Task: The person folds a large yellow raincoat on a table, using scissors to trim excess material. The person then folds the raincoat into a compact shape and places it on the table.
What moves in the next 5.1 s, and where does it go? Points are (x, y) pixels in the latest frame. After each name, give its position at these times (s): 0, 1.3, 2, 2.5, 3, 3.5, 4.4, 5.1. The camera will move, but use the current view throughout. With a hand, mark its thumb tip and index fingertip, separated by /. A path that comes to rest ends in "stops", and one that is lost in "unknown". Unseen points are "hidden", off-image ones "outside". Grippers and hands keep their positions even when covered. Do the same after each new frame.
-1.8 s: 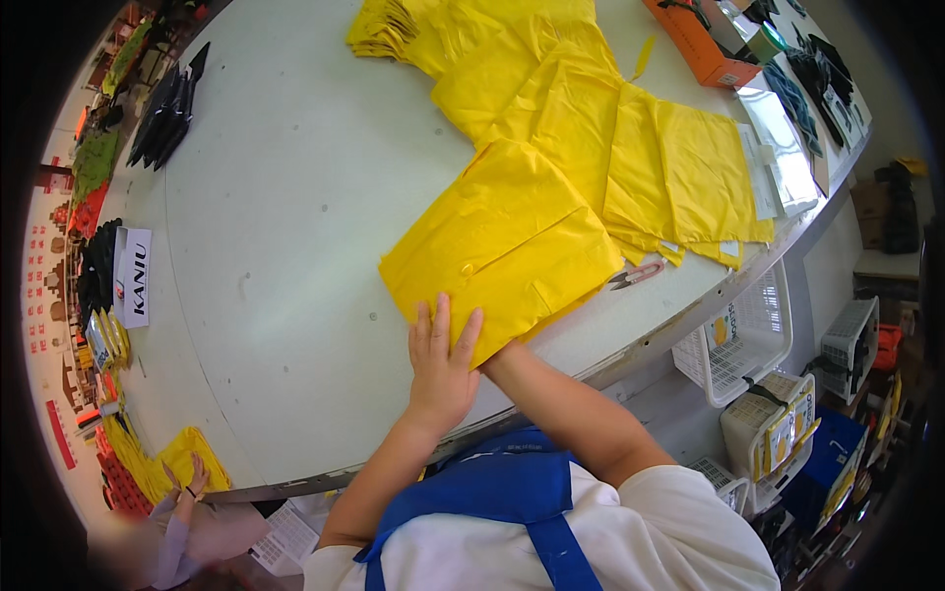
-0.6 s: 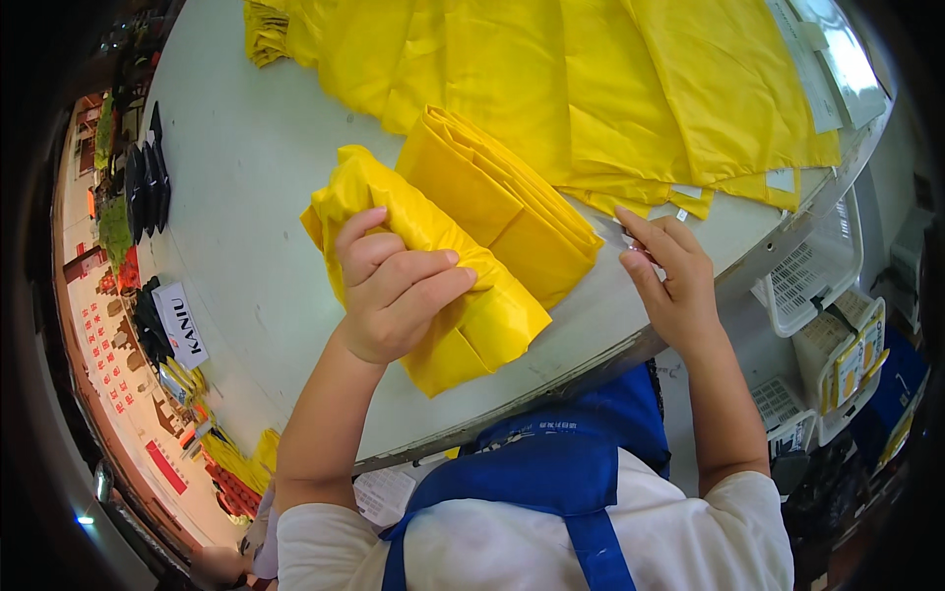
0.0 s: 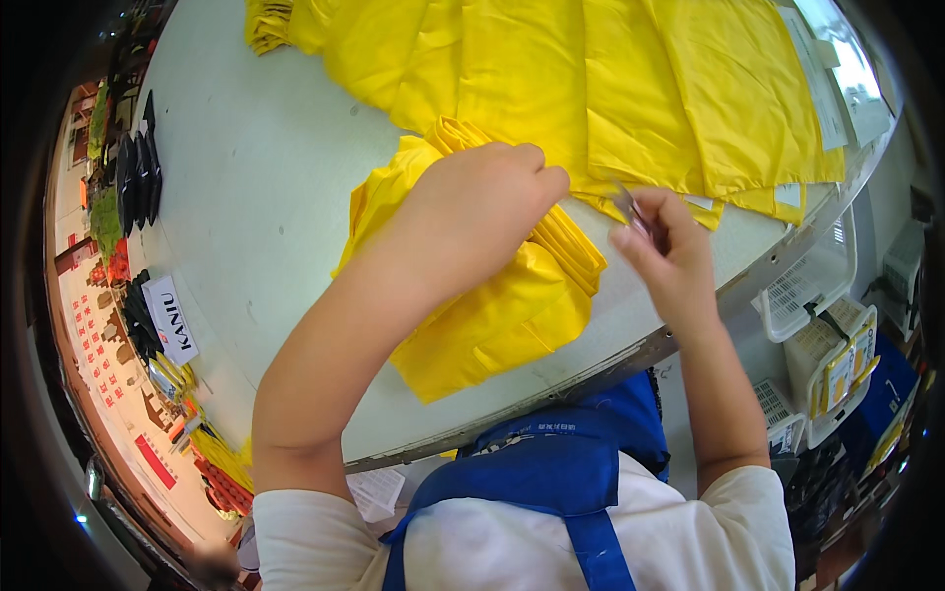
folded yellow raincoat: (475, 273) (458, 290) (453, 291) (450, 291) (451, 293) (397, 333) (414, 347) (477, 308)
small thread snips: (636, 216) (603, 266) (524, 243) (519, 242) (591, 132) (614, 132) stops
left hand: (518, 212)/(531, 202) (493, 235)/(487, 232) (477, 241)/(468, 237) (482, 240)/(476, 237) (464, 200)/(467, 176) (422, 358)/(386, 322) (436, 383)/(438, 358) (511, 370)/(517, 357)
right hand: (605, 236)/(622, 214) (578, 285)/(581, 240) (553, 235)/(524, 202) (540, 237)/(517, 213) (604, 173)/(606, 119) (485, 324)/(485, 254) (424, 327)/(429, 283) (526, 363)/(546, 304)

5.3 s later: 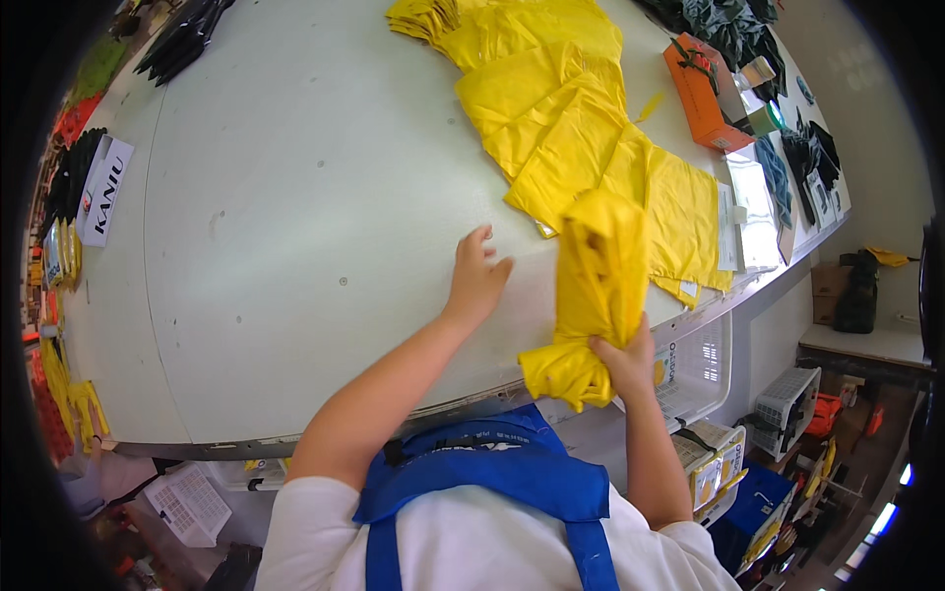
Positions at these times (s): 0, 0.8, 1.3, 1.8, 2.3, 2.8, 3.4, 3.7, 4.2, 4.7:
folded yellow raincoat: (598, 295) (599, 277) (492, 325) (498, 349) (498, 333) (464, 379) (466, 330) (477, 310) (460, 307) (461, 343)
yellow raincoat pouch: (569, 155) (457, 227) (377, 269) (376, 271) (362, 277) (319, 280) (415, 199) (431, 198) (428, 210) (396, 261)
left hand: (507, 255)/(492, 232) (377, 246)/(371, 241) (435, 360)/(432, 340) (399, 342)/(402, 318) (430, 357)/(442, 327) (439, 300)/(425, 291) (413, 305)/(376, 258) (406, 302)/(409, 267) (399, 325)/(407, 312) (445, 353)/(424, 318)
right hand: (593, 338)/(620, 309) (607, 318)/(626, 280) (546, 355)/(540, 305) (562, 363)/(533, 322) (514, 345)/(527, 296) (454, 353)/(449, 303) (471, 280)/(468, 249) (483, 260)/(477, 241) (473, 253)/(473, 230) (444, 294)/(439, 258)

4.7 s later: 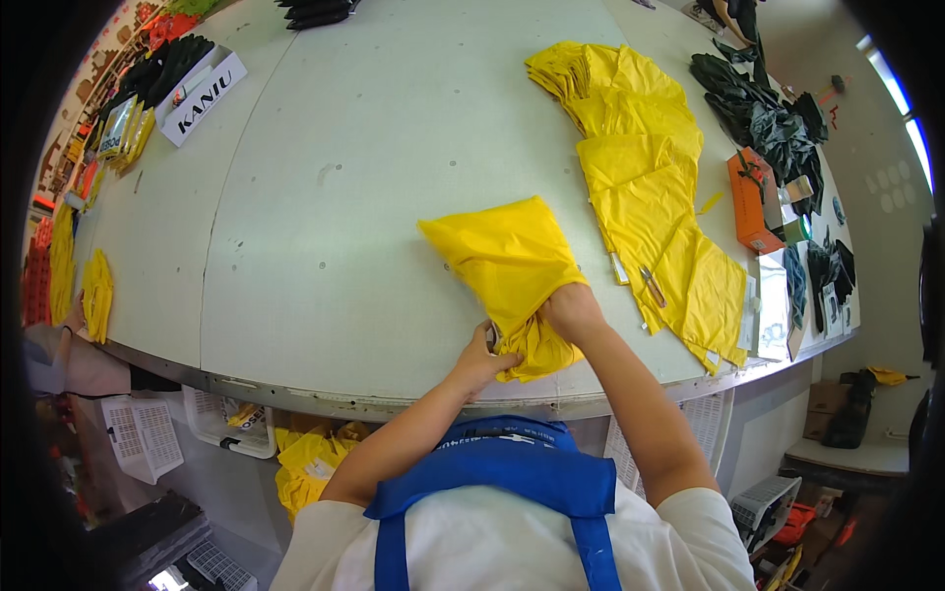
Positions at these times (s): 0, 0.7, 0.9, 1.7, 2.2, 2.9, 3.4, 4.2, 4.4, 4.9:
folded yellow raincoat: (537, 347) (517, 361) (518, 357) (499, 358) (495, 349) (468, 350) (495, 353) (493, 352) (489, 358) (485, 361)
yellow raincoat pouch: (509, 262) (491, 267) (513, 265) (488, 267) (502, 264) (531, 372) (543, 371) (549, 369) (547, 372) (538, 369)
left hand: (521, 353)/(502, 322) (505, 365)/(490, 321) (494, 357)/(475, 319) (492, 366)/(470, 324) (482, 365)/(453, 335) (455, 321)/(457, 323) (485, 333)/(487, 327) (491, 332)/(494, 330) (478, 330)/(477, 328) (478, 309)/(473, 305)
right hand: (535, 302)/(536, 273) (494, 296)/(495, 263) (501, 298)/(507, 266) unknown

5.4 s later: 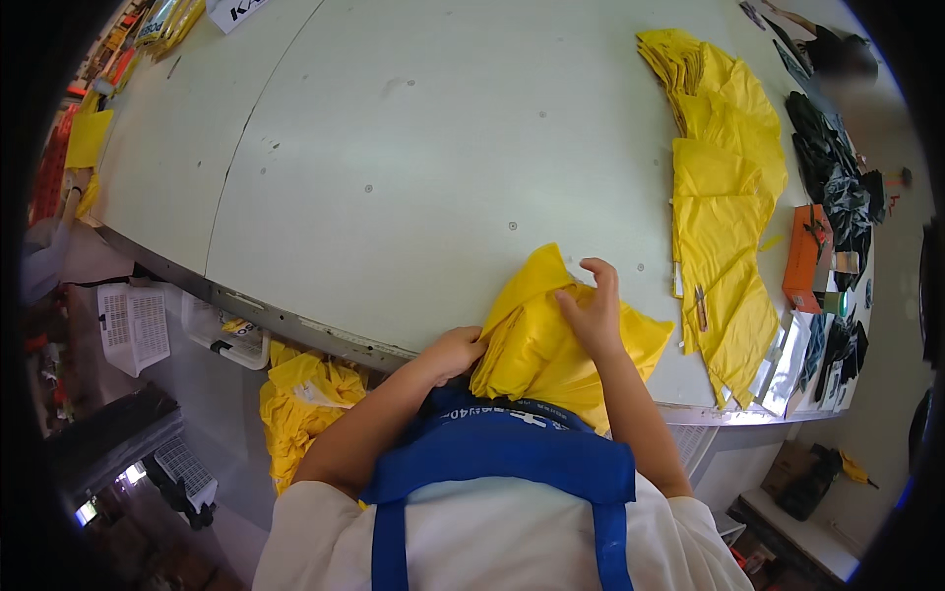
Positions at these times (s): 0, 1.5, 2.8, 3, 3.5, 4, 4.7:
yellow raincoat pouch: (573, 362) (601, 318) (612, 323) (609, 320) (608, 330) (610, 326) (587, 343)
left hand: (488, 342)/(493, 343) (551, 307)/(550, 301) (559, 339)/(553, 330) (553, 328)/(549, 321) (548, 315)/(546, 308) (545, 318)/(539, 315) (513, 388)/(503, 382)
right hand: (561, 301)/(578, 277) (535, 315)/(546, 284) (538, 335)/(545, 319) (562, 327)/(566, 314) (534, 374)/(530, 362) (541, 357)/(545, 351) (590, 288)/(595, 285)

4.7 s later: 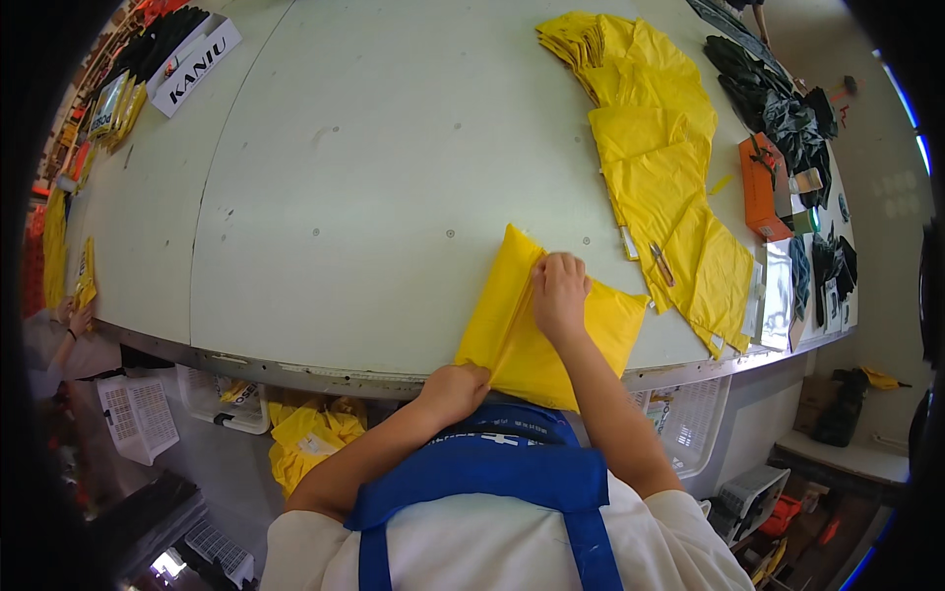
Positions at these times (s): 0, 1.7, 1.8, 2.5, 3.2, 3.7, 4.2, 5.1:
yellow raincoat with mesh lining: hidden (342, 450) (347, 451) (347, 460) (375, 444) (527, 72) (492, 113) (424, 141)
left hand: (491, 387)/(480, 384) (424, 464)/(399, 458) (417, 465)/(390, 462) (381, 501)/(376, 497) (248, 535)/(235, 509) unknown
right hand: (538, 271)/(541, 268) (596, 420)/(594, 407) (591, 420)/(589, 407) (362, 441)/(370, 427) (532, 475)/(479, 436) (636, 298)/(623, 267) (621, 247)/(655, 230) (491, 258)/(444, 235)

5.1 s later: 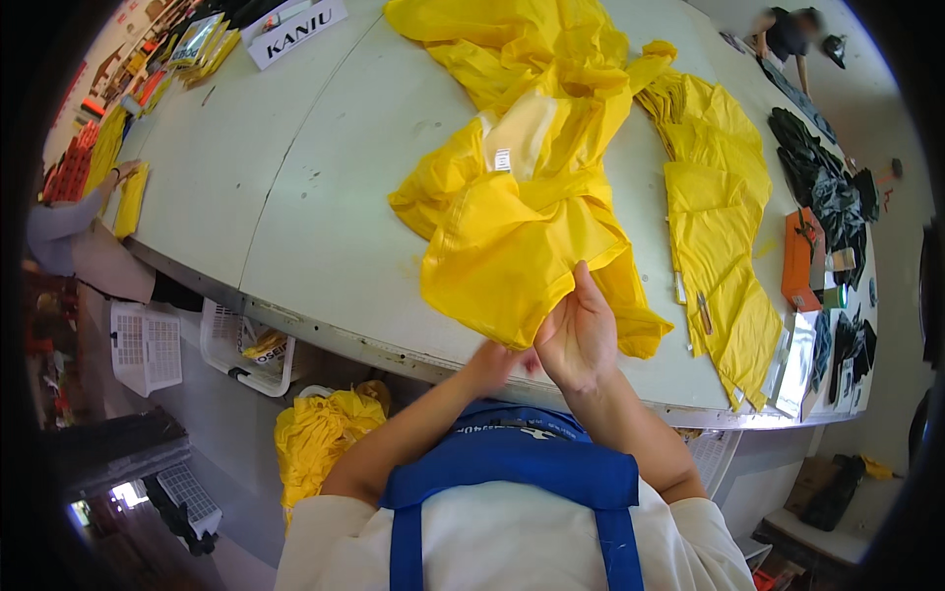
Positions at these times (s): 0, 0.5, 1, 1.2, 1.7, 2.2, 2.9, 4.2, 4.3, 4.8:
yellow raincoat with mesh lining: (532, 155) (519, 143) (553, 157) (559, 166) (555, 209) (571, 220) (565, 237) stops
left hand: (544, 364)/(553, 352) (440, 300)/(438, 286) (535, 325)/(526, 285) (552, 331)/(542, 285) (543, 402)/(544, 367) (469, 343)/(465, 339) (453, 342)/(446, 326) (562, 384)/(570, 332) (574, 370)/(578, 326) (563, 374)/(578, 336)
right hand: (587, 266)/(553, 237) (661, 289)/(647, 282) (593, 307)/(557, 313) (564, 381)/(623, 322) (666, 337)/(670, 328) (696, 322)/(688, 311) (581, 417)/(579, 405) (552, 387)/(555, 358) (546, 395)/(538, 377) (629, 333)/(628, 310)

